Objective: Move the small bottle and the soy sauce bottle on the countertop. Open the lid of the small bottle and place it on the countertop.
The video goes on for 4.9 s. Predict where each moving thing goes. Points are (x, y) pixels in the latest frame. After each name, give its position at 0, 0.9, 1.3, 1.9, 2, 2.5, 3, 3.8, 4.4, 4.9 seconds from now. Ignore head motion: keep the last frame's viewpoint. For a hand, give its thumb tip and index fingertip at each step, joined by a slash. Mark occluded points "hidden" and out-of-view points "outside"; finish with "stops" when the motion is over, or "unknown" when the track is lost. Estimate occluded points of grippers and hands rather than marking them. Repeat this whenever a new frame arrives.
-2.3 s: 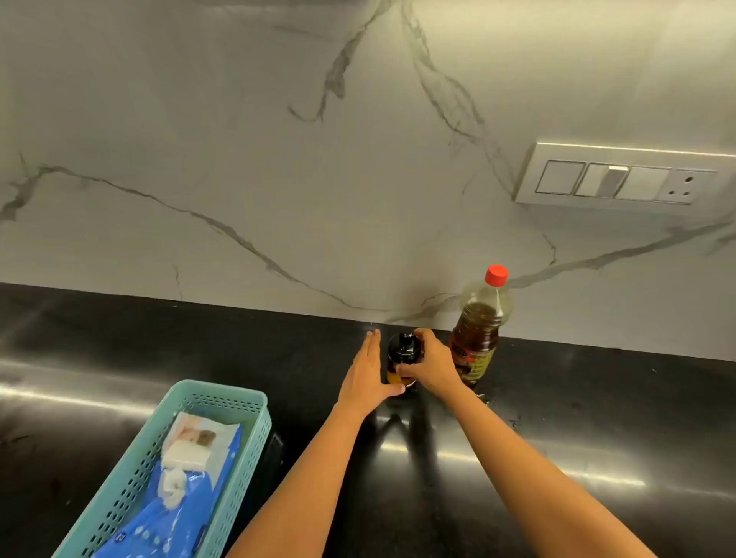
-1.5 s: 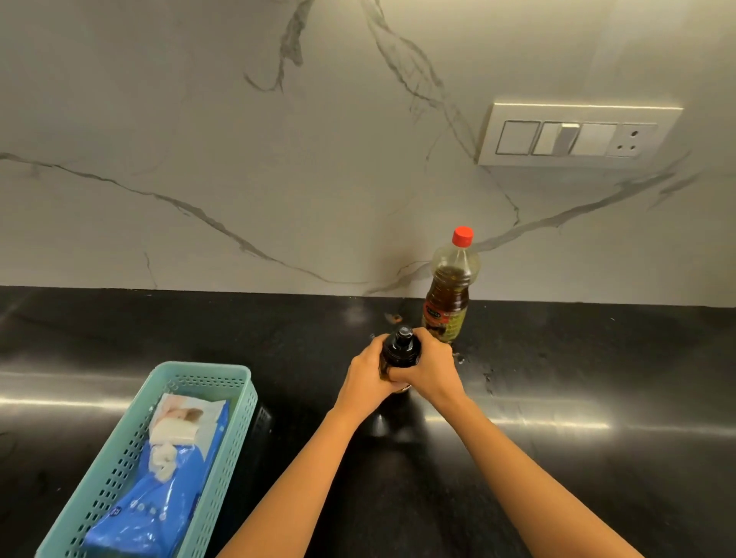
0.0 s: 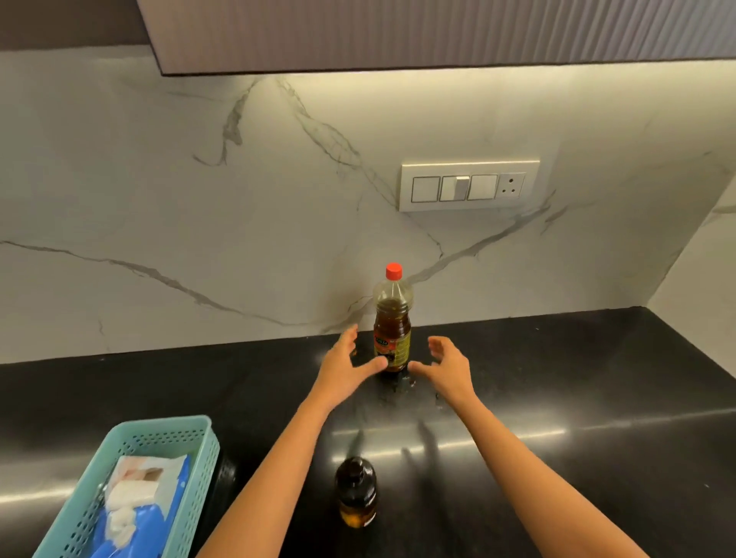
small glass bottle: (357, 502) (357, 502) (357, 502) (357, 502) (357, 502) (357, 502) (349, 507) (333, 526) (331, 522) (327, 520)
black bottle lid: (355, 472) (355, 472) (355, 472) (355, 472) (355, 472) (355, 472) (340, 482) (323, 500) (327, 485) (372, 473)
large soy sauce bottle: (392, 324) (411, 336) (464, 414) (497, 506) (496, 509) (487, 500) stops
red bottle cap: (393, 272) (415, 281) (470, 346) (504, 431) stops
left hand: (389, 362)/(357, 324) (423, 334)/(405, 309) (477, 415)/(454, 374) (511, 512)/(476, 446) (517, 520)/(474, 444) (375, 551)/(321, 484) (370, 529)/(353, 496) (347, 555)/(334, 508) stops
right hand: (405, 366)/(428, 340) (413, 340)/(419, 316) (461, 418)/(470, 384) (488, 516)/(496, 458) (493, 527)/(503, 464) (351, 517)/(359, 434) (342, 516)/(337, 479) (309, 538)/(305, 487) (324, 494)/(316, 485) (374, 481)/(375, 470)

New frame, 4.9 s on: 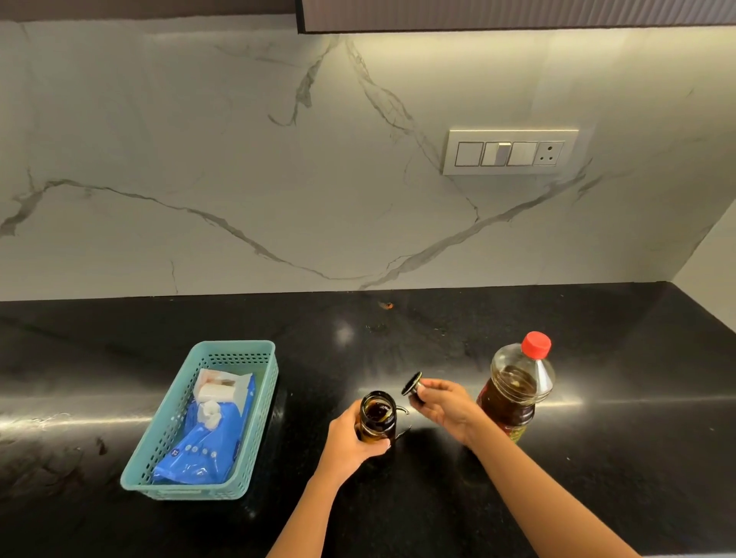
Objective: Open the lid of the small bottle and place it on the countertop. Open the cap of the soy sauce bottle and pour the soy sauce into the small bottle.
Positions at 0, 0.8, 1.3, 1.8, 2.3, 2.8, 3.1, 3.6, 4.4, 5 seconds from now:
small glass bottle: (376, 419) (356, 424) stops
black bottle lid: (414, 387) (399, 414) (415, 417) (441, 423) (441, 423) (441, 423) (441, 423) (441, 423) hidden hidden
large soy sauce bottle: (514, 394) (514, 394) (514, 394) (516, 412) (518, 411) (520, 409) (521, 410) (507, 401) (455, 441) (465, 449)
red bottle cap: (536, 344) (536, 344) (536, 344) (532, 340) (537, 344) (537, 337) (561, 310) (550, 447) hidden hidden
left hand: (391, 446)/(382, 408) (371, 452)/(361, 412) (493, 406)/(443, 344) (547, 406)/(512, 352) (543, 407)/(513, 353) (547, 406)/(518, 352) (549, 408)/(521, 352) (532, 395)/(494, 349) (436, 412)/(404, 402) (431, 416)/(405, 412)
right hand: (415, 392)/(417, 384) (402, 415)/(412, 393) (518, 323)/(536, 308) (518, 338)/(539, 344) (539, 350)/(517, 333) (519, 347)/(518, 329) (551, 323)/(546, 306) (539, 467)/(556, 464) (455, 478)/(434, 408) (456, 477)/(436, 413)

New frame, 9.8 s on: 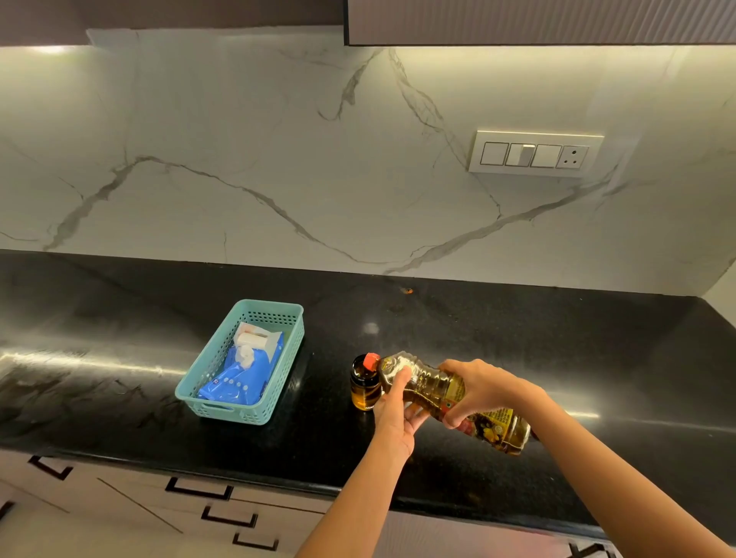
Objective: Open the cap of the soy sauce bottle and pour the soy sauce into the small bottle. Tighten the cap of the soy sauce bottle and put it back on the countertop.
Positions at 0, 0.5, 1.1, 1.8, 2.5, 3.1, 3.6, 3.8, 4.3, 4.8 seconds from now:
large soy sauce bottle: (454, 402) (447, 398) (481, 362) (526, 363) stops
red bottle cap: (540, 432) (540, 432) (540, 432) (544, 426) (554, 298) (552, 303) (552, 304) (548, 305) (551, 306) (546, 302)
left hand: (416, 371)/(407, 378) (424, 365)/(405, 365) (515, 343)/(473, 311) (567, 353)/(526, 315) (564, 359)/(526, 320) (562, 361)/(524, 318) (562, 360)/(525, 319) (564, 360)/(527, 319) (560, 358)/(521, 318) (559, 360)/(519, 317)
right hand: (441, 420)/(435, 371) (441, 423)/(431, 372) (491, 395)/(495, 346) (533, 436)/(537, 411) (547, 300)/(550, 292) (543, 303)/(544, 291) (539, 298)/(546, 297) (533, 293)/(550, 294) (537, 297)/(556, 311) (532, 289)/(559, 314)

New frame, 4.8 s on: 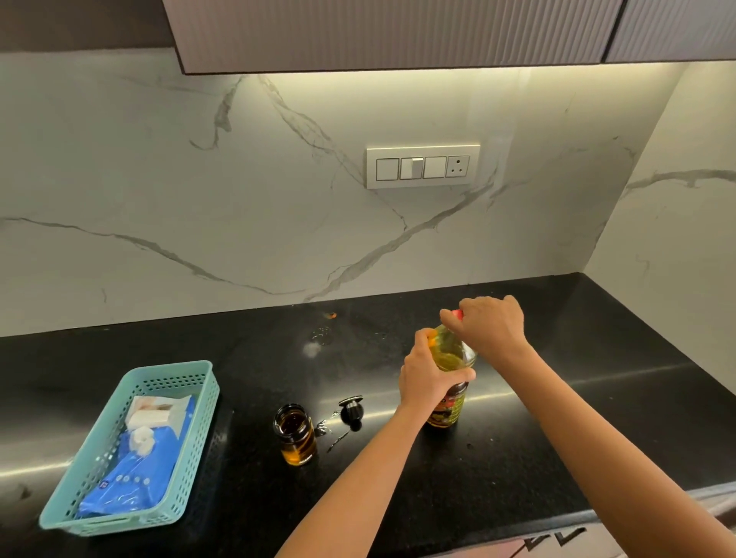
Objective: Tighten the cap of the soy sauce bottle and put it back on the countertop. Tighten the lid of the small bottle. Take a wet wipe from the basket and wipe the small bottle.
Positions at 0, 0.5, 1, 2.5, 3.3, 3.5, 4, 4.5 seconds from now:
small glass bottle: (294, 435) (294, 435) (287, 436) (235, 447) outside stops
black bottle lid: (352, 411) (352, 411) (344, 412) (283, 417) (286, 409) stops
white wet wipe: (141, 441) (141, 441) (141, 441) (141, 441) (141, 441) (139, 435) (137, 437) (127, 435)
left hand: (477, 370)/(436, 332) (319, 427)/(268, 377) (302, 452)/(273, 416) (310, 450)/(293, 420) (129, 439)/(108, 422) (137, 450)/(115, 434) (145, 456)/(126, 440) (132, 451)/(121, 447)
right hand: (441, 305)/(470, 324) (358, 415)/(373, 404) (341, 416)/(352, 414) (274, 419)/(287, 403) (162, 412)/(153, 413) (146, 446)/(151, 420) (138, 438)/(138, 427) (128, 422)/(131, 415)

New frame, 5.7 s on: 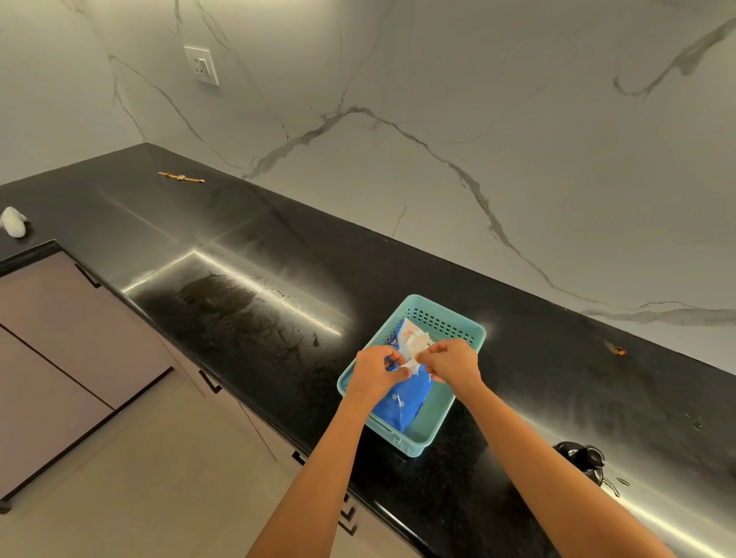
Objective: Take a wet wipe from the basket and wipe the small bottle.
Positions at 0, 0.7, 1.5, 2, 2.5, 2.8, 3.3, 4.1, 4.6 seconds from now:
white wet wipe: (414, 359) (415, 359) (414, 357) (415, 349) (424, 349) (432, 345) (432, 335) (569, 347) (711, 478)
left hand: (408, 366)/(400, 360) (410, 349)/(403, 352) (405, 349)/(404, 351) (389, 348)/(378, 345) (409, 356)/(401, 366) (413, 360)/(397, 358) (399, 362)/(390, 357) (551, 301)/(561, 319) (631, 420)/(637, 420)
right hand: (419, 358)/(425, 364) (418, 364)/(419, 366) (419, 359)/(419, 362) (445, 349)/(442, 350) (442, 354)/(450, 345) (447, 338)/(451, 333) (466, 306)/(463, 305) (594, 309)/(573, 309) outside/(708, 451)

